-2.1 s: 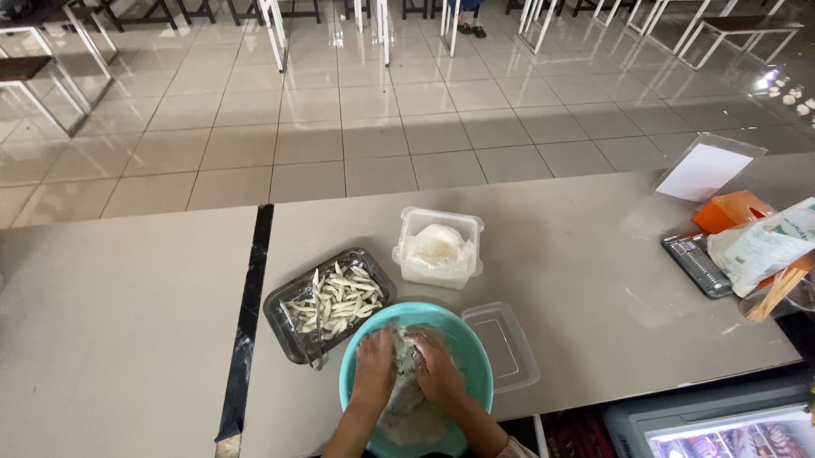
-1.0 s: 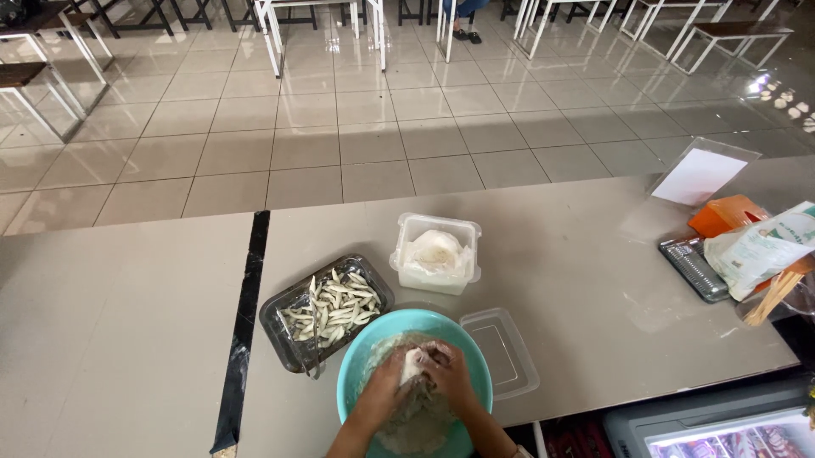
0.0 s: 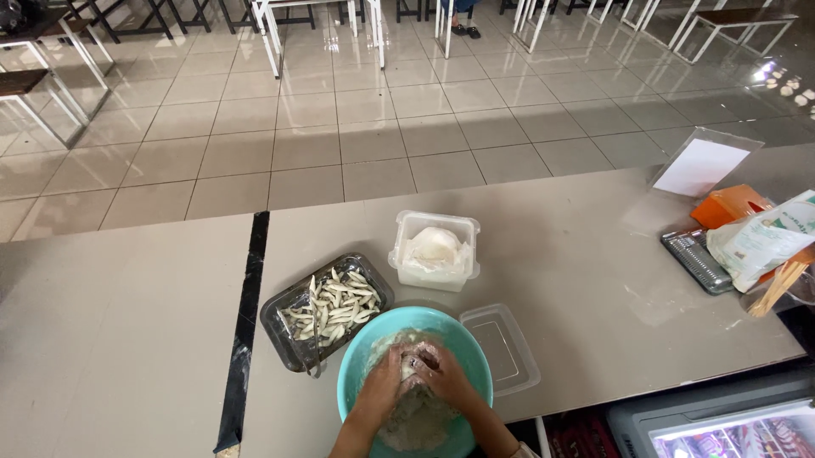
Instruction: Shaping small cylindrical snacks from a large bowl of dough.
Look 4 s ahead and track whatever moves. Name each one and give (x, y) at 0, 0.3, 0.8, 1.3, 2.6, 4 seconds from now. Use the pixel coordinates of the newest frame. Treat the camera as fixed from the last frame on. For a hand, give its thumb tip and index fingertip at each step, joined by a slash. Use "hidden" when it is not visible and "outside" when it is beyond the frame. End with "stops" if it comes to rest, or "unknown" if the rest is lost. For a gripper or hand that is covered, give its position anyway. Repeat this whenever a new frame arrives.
left hand: (403, 373)/(397, 343) (408, 371)/(405, 349) (415, 376)/(406, 351) (417, 382)/(410, 352) (402, 374)/(405, 349) (389, 352)/(391, 341)
right hand: (415, 364)/(413, 351) (418, 364)/(418, 352) (419, 360)/(421, 345) (422, 366)/(422, 359) (428, 372)/(431, 346) (423, 370)/(417, 360)

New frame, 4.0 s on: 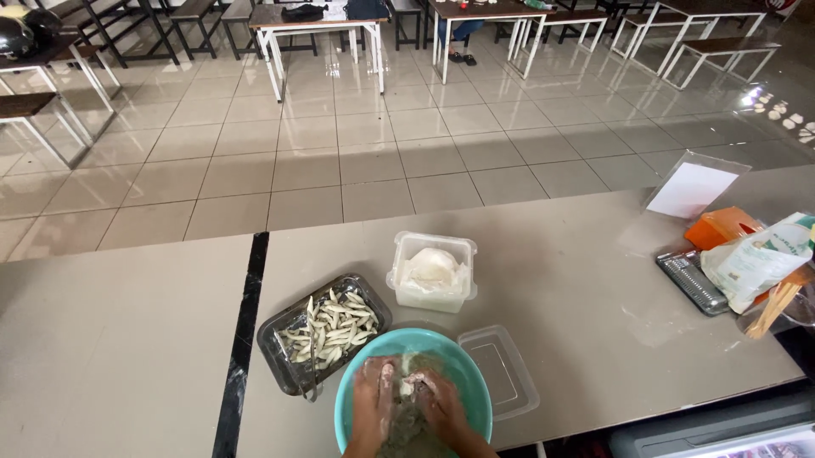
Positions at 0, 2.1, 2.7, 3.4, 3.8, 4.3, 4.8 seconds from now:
small piece of white dough: (407, 385) hidden hidden hidden hidden (328, 348) hidden
left hand: (388, 372)/(390, 360) (379, 379)/(394, 351) (363, 378)/(383, 347) (378, 387)/(392, 361) (386, 396)/(416, 381) (306, 346)/(324, 335) (373, 356)/(387, 352)
right hand: (423, 391)/(416, 380) (420, 364)/(425, 333) (424, 368)/(433, 329) (413, 382)/(425, 344) (400, 375)/(400, 340) (391, 395)/(386, 375) (387, 413)/(387, 388)

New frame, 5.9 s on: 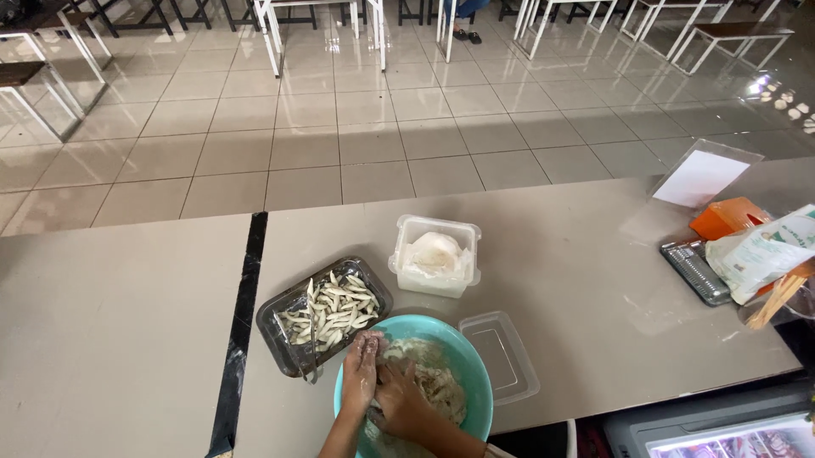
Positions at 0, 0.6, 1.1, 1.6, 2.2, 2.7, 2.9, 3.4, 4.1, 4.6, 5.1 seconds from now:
small piece of white dough: hidden hidden hidden hidden (387, 359) (399, 360) (406, 362) (403, 368) (409, 367) (425, 365) (431, 364)
left hand: (374, 339)/(382, 339) (375, 338)/(380, 337) (391, 368)/(387, 348) (380, 350)/(391, 343) (405, 358)/(395, 348) (411, 371)/(397, 342) (413, 376)/(406, 343) (412, 377)/(397, 350) (424, 379)/(401, 334) (430, 386)/(400, 336) (420, 388)/(401, 340)
right hand: (369, 413)/(366, 380) (378, 415)/(372, 373) (401, 388)/(403, 367) (410, 363)/(413, 335) (408, 362)/(407, 349) (421, 356)/(415, 346) (415, 362)/(410, 347) (419, 357)/(412, 342) (422, 360)/(427, 337) (430, 350)/(418, 346) (410, 368)/(411, 358)

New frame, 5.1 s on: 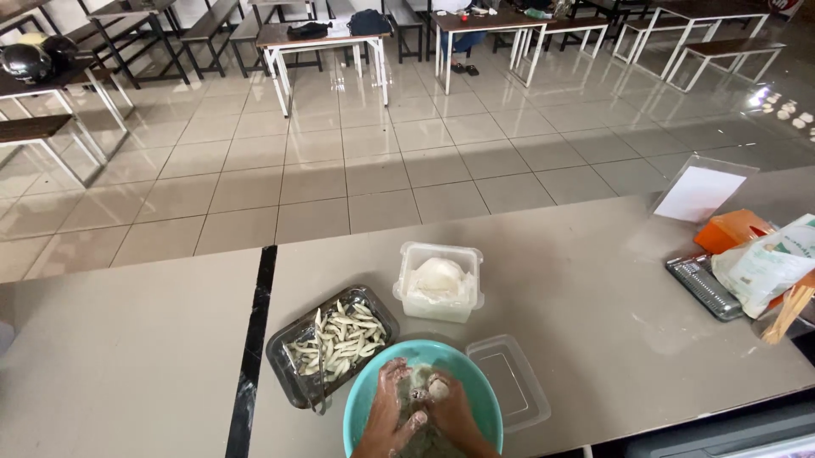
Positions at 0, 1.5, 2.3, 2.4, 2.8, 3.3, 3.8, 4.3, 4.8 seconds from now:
small piece of white dough: (437, 388) (398, 394) (407, 392) (407, 393) (406, 401) (411, 388) (412, 389) (418, 393) (419, 393)
left hand: (425, 413)/(405, 364) (404, 396)/(406, 383) (407, 410)/(413, 375) (411, 408)/(412, 378) (411, 410)/(407, 384) (413, 405)/(406, 370) (408, 402)/(407, 374) (422, 405)/(412, 379) (420, 411)/(413, 379)
right hand: (416, 393)/(417, 382) (417, 401)/(409, 379) (422, 397)/(422, 377) (418, 396)/(420, 379) (411, 399)/(417, 384) (424, 398)/(419, 375) (425, 400)/(417, 376) (435, 396)/(427, 377) (424, 389)/(428, 380)

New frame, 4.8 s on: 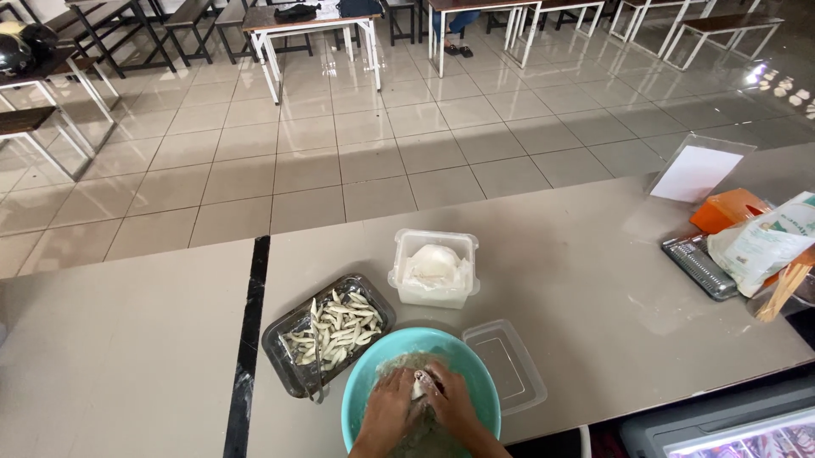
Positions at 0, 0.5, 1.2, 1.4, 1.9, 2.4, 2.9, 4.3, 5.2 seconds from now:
small piece of white dough: (418, 384) (419, 387) (418, 391) (416, 389) (407, 393) (412, 416) (417, 394) (445, 373) hidden
left hand: (419, 402)/(412, 370) (415, 396)/(418, 375) (419, 396)/(422, 379) (411, 397)/(414, 373) (418, 395)/(420, 389) (414, 400)/(417, 394) (423, 406)/(427, 380) (425, 389)/(429, 354) (389, 372)/(410, 344)
right hand: (423, 380)/(427, 371) (431, 390)/(429, 373) (423, 382)/(427, 387) (424, 382)/(425, 380) (418, 399)/(414, 390) (434, 401)/(434, 402) (440, 391)/(445, 383) (460, 377)/(457, 361) (432, 361)/(436, 319)

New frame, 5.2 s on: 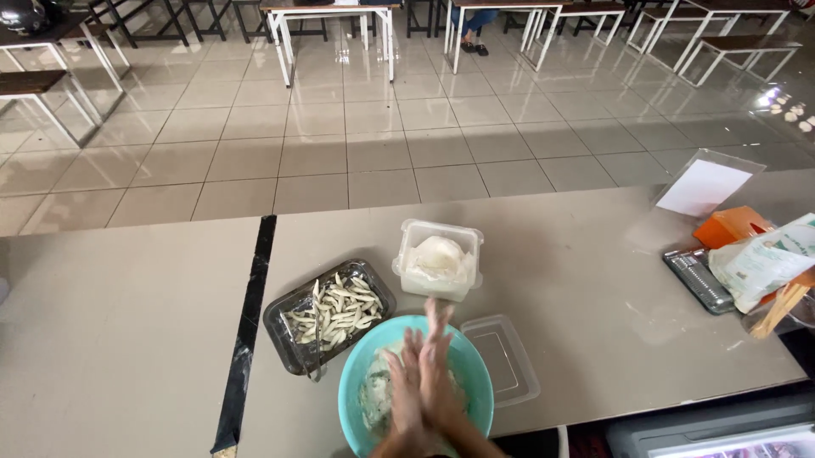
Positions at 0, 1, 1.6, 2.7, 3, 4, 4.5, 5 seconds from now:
left hand: (387, 359)/(409, 333) (382, 375)/(412, 347) (353, 372)/(378, 335) (399, 375)/(428, 364) (367, 362)/(386, 360) (419, 388)/(403, 353) (426, 408)/(406, 356) (417, 394)/(412, 362)
right hand: (431, 349)/(437, 310) (433, 356)/(442, 309) (396, 372)/(434, 320) (419, 351)/(419, 315) (434, 348)/(426, 328) (421, 378)/(424, 354) (423, 378)/(424, 369) (423, 371)/(423, 366)

